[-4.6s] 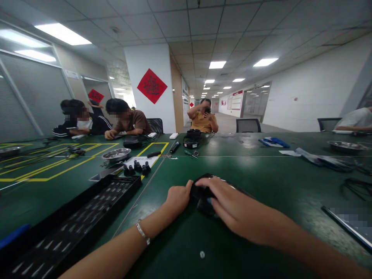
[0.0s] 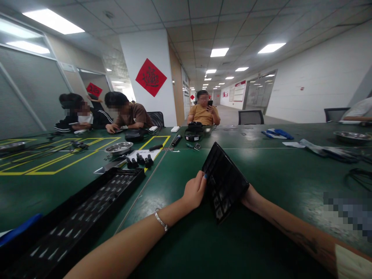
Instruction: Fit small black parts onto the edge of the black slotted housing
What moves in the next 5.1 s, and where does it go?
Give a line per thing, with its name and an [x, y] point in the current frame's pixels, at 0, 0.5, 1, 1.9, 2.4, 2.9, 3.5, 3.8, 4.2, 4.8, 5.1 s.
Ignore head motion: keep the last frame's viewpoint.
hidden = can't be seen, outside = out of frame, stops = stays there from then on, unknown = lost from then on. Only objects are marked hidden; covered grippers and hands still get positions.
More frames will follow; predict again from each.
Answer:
black slotted housing: [224, 181] [220, 184] stops

